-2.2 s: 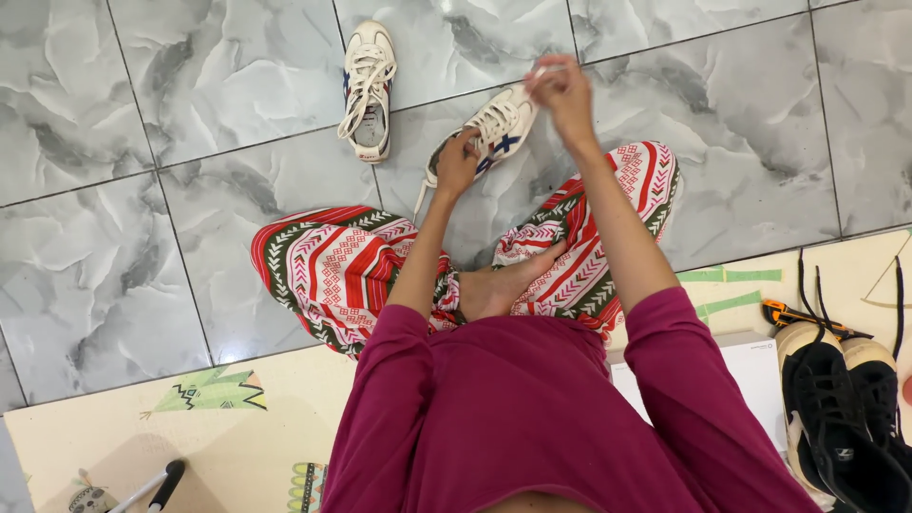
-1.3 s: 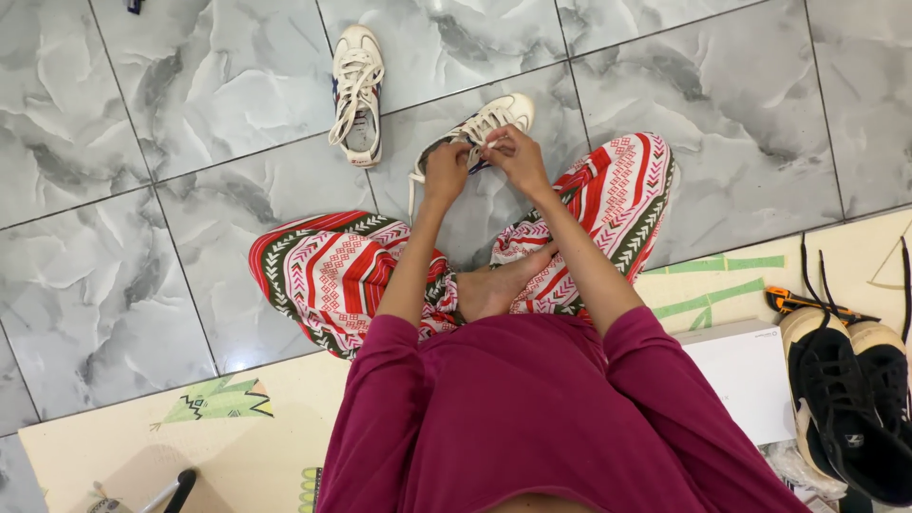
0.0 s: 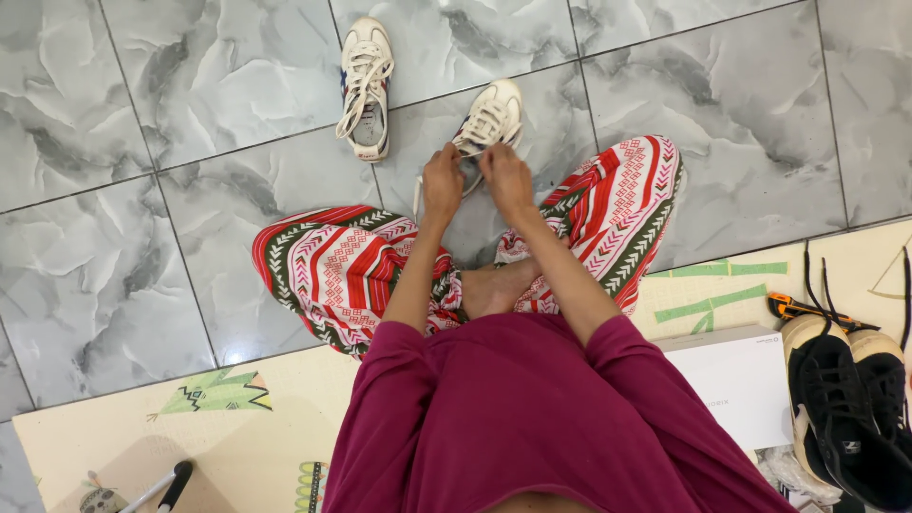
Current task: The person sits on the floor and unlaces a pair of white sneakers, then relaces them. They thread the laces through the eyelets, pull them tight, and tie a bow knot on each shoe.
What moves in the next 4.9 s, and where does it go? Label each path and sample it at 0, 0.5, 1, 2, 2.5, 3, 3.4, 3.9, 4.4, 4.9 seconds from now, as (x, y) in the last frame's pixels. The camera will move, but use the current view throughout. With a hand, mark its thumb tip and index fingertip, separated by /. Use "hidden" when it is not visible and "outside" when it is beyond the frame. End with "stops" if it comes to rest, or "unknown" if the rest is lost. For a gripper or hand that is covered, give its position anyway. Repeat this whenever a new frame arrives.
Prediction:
white sneaker with blue stripes: (483, 131) (491, 134) (490, 136) (486, 139) (483, 145) (485, 138) (488, 134) (481, 133) (462, 150) (471, 157)
left hand: (462, 167)/(461, 154) (323, 178)/(323, 179) (473, 189)/(472, 190) (472, 166)/(475, 161) (487, 156)/(488, 141) (429, 106)/(431, 93) (431, 105)/(441, 93) (473, 144)/(457, 138) (441, 156)/(448, 140) (453, 160)/(462, 149)
right hand: (484, 151)/(492, 155) (508, 139)/(518, 140) (512, 160)/(511, 151) (492, 153)/(489, 162) (500, 108)/(498, 127) (474, 160)/(465, 176) (505, 158)/(500, 122) (499, 155)/(500, 138) (496, 149)/(485, 133) (489, 165)/(479, 137)

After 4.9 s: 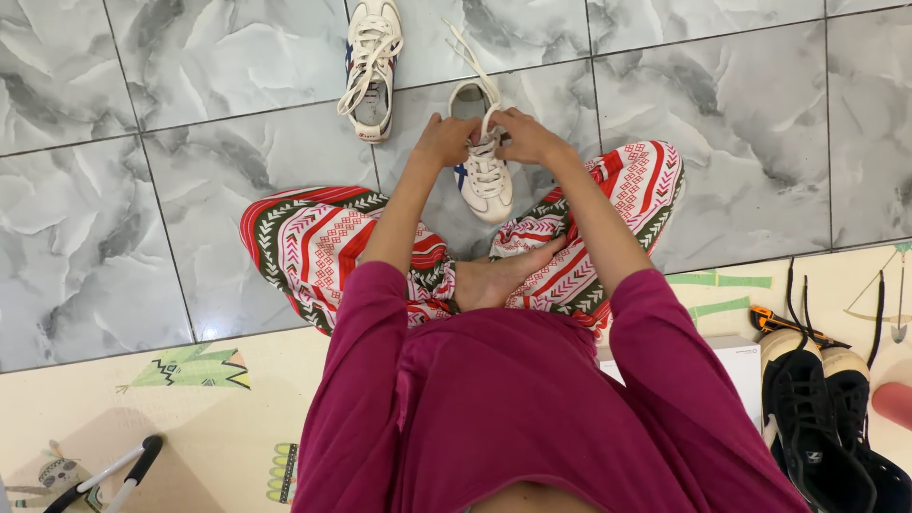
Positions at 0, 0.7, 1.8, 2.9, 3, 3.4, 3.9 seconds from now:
left hand: (461, 150)/(472, 140) (491, 155)/(482, 158) (491, 121)/(488, 129) (484, 116)/(484, 128) (484, 117)/(485, 127) (484, 121)/(483, 121) (487, 107)/(491, 125)
right hand: (498, 159)/(490, 129) (502, 152)/(504, 141) (497, 125)/(506, 120) (491, 118)/(497, 111) (492, 118)/(497, 113) (490, 114)/(491, 113) (487, 103)/(473, 100)

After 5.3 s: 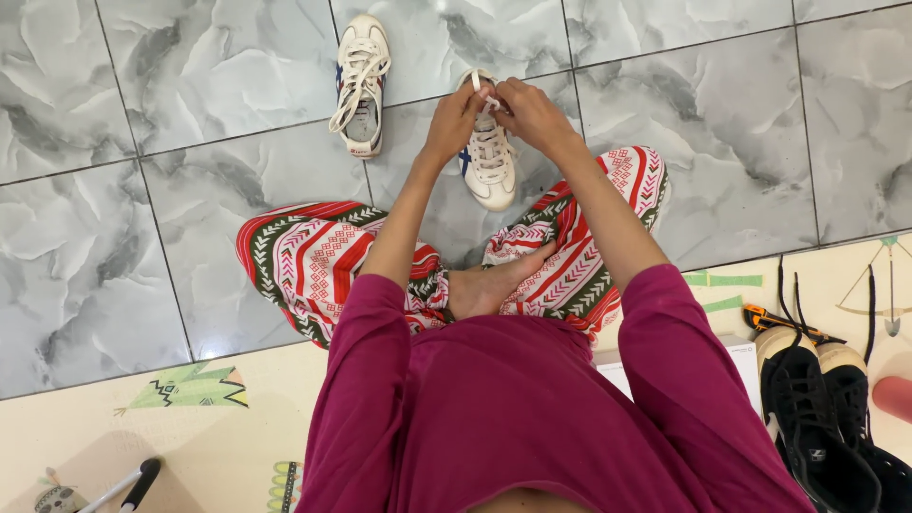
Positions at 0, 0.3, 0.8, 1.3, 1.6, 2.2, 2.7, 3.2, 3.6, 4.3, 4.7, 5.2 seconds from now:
left hand: (485, 89)/(490, 89) (480, 87)/(488, 98) (435, 112)/(441, 117) (479, 133)/(477, 112) (478, 141)/(481, 125) (496, 168)/(504, 163) (480, 162)/(486, 149) (476, 151)/(477, 147) (426, 151)/(434, 141) (487, 148)/(479, 148) (485, 154)/(476, 152) (475, 150)/(468, 153)
right hand: (496, 116)/(498, 96) (495, 118)/(518, 115) (581, 121)/(593, 131) (507, 129)/(506, 122) (499, 127)/(504, 118) (502, 162)/(504, 148) (505, 148)/(509, 142) (513, 145)/(513, 143) (523, 138)/(526, 141) (499, 141)/(511, 141) (504, 152)/(511, 146) (506, 139)/(517, 140)

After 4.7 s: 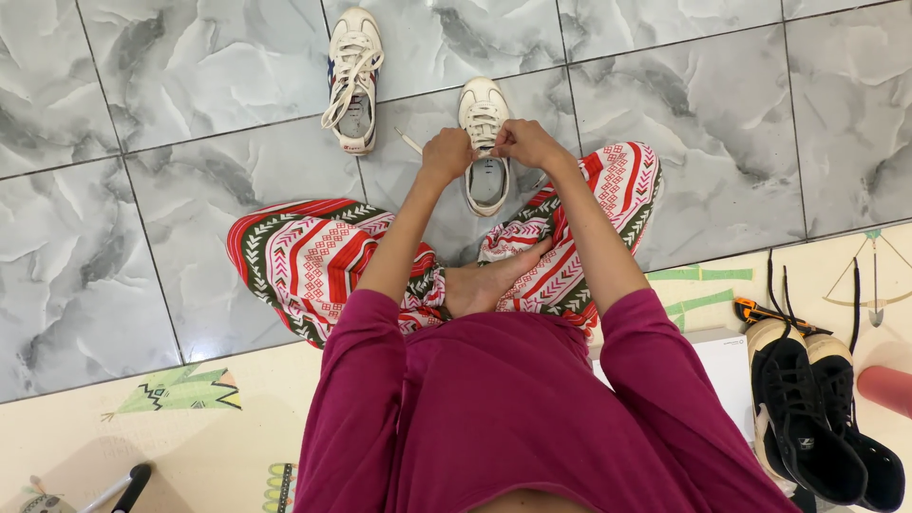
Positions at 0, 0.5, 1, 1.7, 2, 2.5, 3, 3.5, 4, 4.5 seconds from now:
left hand: (477, 155)/(467, 153) (467, 150)/(460, 154) (481, 106)/(491, 113) (488, 124)/(482, 101) (481, 139)/(481, 80) (476, 133)/(479, 77) (491, 154)/(480, 133) (482, 135)/(474, 139) (443, 142)/(442, 157) (426, 128)/(429, 146)
right hand: (496, 152)/(502, 147) (498, 139)/(508, 140) (506, 113)/(495, 115) (494, 124)/(491, 116) (496, 121)/(502, 115) (490, 134)/(490, 128) (495, 127)/(497, 141) (500, 128)/(495, 136) (521, 133)/(525, 143) (518, 155)/(520, 162)

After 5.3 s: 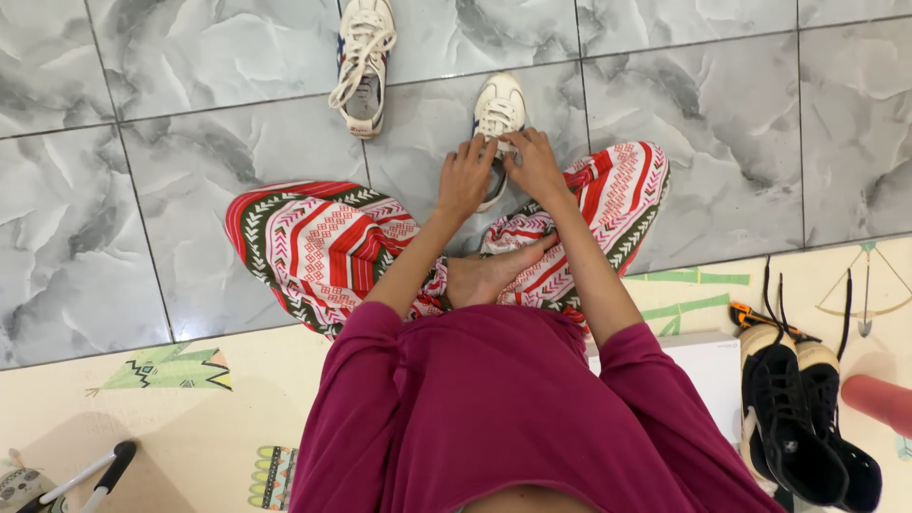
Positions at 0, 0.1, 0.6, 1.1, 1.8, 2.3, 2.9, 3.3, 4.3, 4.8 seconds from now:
white sneaker with blue stripes: (494, 138) (491, 138) (494, 149) (491, 151) (487, 147) (472, 103) (479, 101) stops
white sneaker with blue stripes: (363, 63) (363, 63) (363, 63) (363, 63) (363, 63) (386, 87) (427, 119) (433, 122) (429, 123) (437, 126)
left hand: (487, 179)/(489, 145) (480, 166)/(487, 150) (491, 145)/(495, 144) (453, 169)/(463, 158) (444, 151)/(442, 128) (411, 161)/(414, 137) (433, 139)/(429, 124) (403, 120)/(414, 118) (440, 144)/(414, 127) (455, 146)/(434, 141)
right hand: (507, 158)/(502, 137) (503, 161)/(501, 141) (503, 155)/(509, 151) (529, 140)/(530, 140) (514, 178)/(527, 173) (497, 133)/(505, 129) (460, 148)/(468, 143) (461, 157)/(470, 153) (449, 145)/(452, 138) (462, 140)/(447, 109)

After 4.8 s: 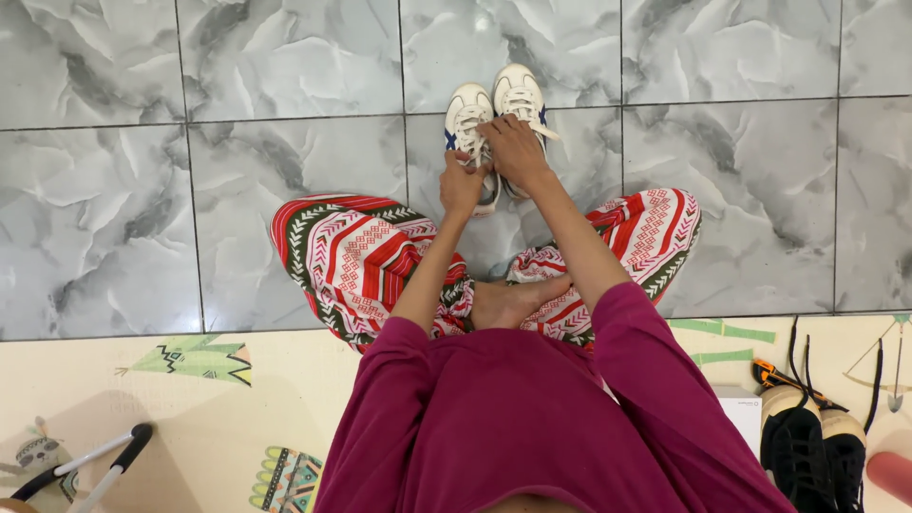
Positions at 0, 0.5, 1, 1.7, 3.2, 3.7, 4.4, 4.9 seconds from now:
white sneaker with blue stripes: (520, 125) (520, 125) (520, 125) (520, 125) (467, 127) (472, 179) (474, 137) (469, 127)
white sneaker with blue stripes: (472, 145) (466, 145) (467, 146) (470, 151) (514, 143) (517, 138) (528, 137) (515, 126)
left hand: (485, 166)/(465, 160) (460, 156)/(457, 147) (467, 158)/(469, 141) (470, 148)/(472, 146) (489, 178)/(485, 161) (478, 136)/(486, 127) (489, 203)/(443, 170) (433, 137)/(441, 99)
right hand: (493, 161)/(482, 131) (487, 145)/(480, 125) (480, 154)/(481, 145) (480, 174)/(481, 170) (502, 214)/(503, 201) (527, 179)/(551, 133) (523, 188)/(554, 160) (538, 135)/(540, 101)

